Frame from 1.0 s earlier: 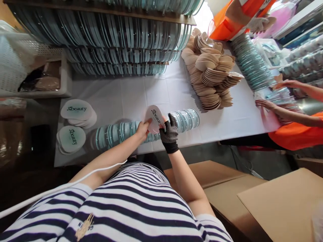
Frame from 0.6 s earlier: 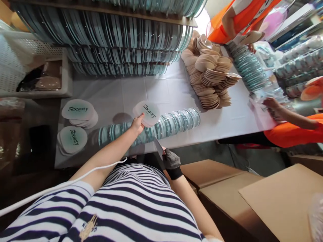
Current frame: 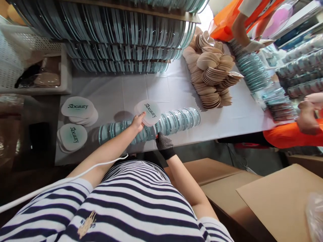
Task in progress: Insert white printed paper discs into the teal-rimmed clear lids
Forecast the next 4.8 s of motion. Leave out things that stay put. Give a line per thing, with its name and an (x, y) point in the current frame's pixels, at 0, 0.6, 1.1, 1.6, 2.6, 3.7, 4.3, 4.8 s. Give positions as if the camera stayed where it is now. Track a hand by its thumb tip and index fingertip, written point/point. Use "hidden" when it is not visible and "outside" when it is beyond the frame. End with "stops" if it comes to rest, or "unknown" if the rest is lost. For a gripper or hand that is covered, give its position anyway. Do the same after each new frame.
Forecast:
stack of white printed paper discs: (148, 112) (148, 113) (148, 113) (148, 113) (140, 115) (137, 119) (127, 114) (128, 116)
white printed paper disc: hidden hidden hidden hidden hidden (141, 118) (139, 143) (139, 134)
left hand: (146, 111)/(145, 109) (146, 112)/(145, 109) (146, 112)/(144, 109) (146, 113)/(145, 110) (136, 115)/(136, 113) (136, 119)/(136, 117) (124, 113)/(124, 111) (125, 115)/(125, 113)
right hand: (157, 138)/(157, 137) (151, 136)/(149, 135) (152, 141)/(153, 143) unknown

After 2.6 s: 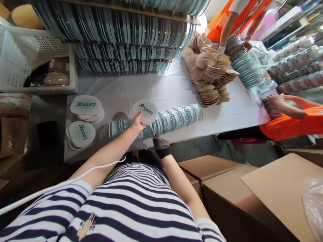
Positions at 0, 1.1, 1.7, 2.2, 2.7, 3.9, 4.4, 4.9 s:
stack of white printed paper discs: (145, 112) (144, 116) (134, 111) (134, 113) (134, 113) (123, 112) (121, 113) (125, 115)
white printed paper disc: hidden (147, 114) (146, 140) (144, 131) hidden hidden hidden hidden
left hand: (142, 112)/(141, 110) (142, 115)/(142, 114) (130, 111)/(130, 109) (131, 112)/(131, 110) (132, 112)/(131, 110) (122, 110)/(120, 109) (119, 111)/(118, 109) (124, 113)/(122, 112)
right hand: (155, 140)/(155, 138) (154, 118)/(155, 110) (149, 148)/(149, 144) (146, 138)/(145, 138) unknown

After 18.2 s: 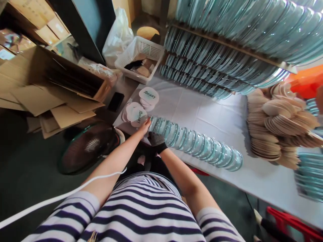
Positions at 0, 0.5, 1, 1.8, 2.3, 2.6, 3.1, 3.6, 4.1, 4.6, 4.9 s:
row of teal-rimmed clear lids: (193, 143) (194, 143) (195, 143) (193, 142) (192, 143) (191, 143) (189, 141) (189, 142) (186, 141) stops
left hand: (150, 120)/(152, 117) (156, 125)/(155, 118) (157, 129)/(159, 122) (167, 133)/(168, 125) (166, 133)/(167, 125) (169, 135)/(172, 126) (174, 139)/(176, 129) (176, 140)/(179, 129) (181, 143)/(184, 132) stops
right hand: (149, 136)/(150, 135) (161, 128)/(162, 127) unknown

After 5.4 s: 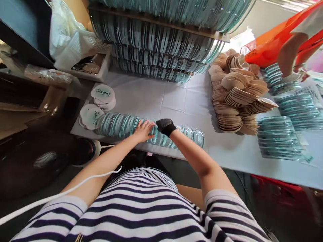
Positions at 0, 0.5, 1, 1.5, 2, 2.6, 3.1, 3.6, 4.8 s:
left hand: (153, 135)/(155, 124) (155, 136)/(157, 124) (162, 137)/(165, 126) (161, 137)/(164, 126) (172, 140)/(176, 129) (172, 141)/(175, 129) (171, 141)/(175, 130) (179, 143)/(183, 131) (188, 146)/(192, 133)
right hand: (158, 128)/(157, 127) (158, 146)/(159, 147) (166, 129)/(167, 129) (163, 149)/(163, 149) (179, 129)/(179, 128) (177, 140)/(176, 138) (176, 151)/(174, 149) unknown

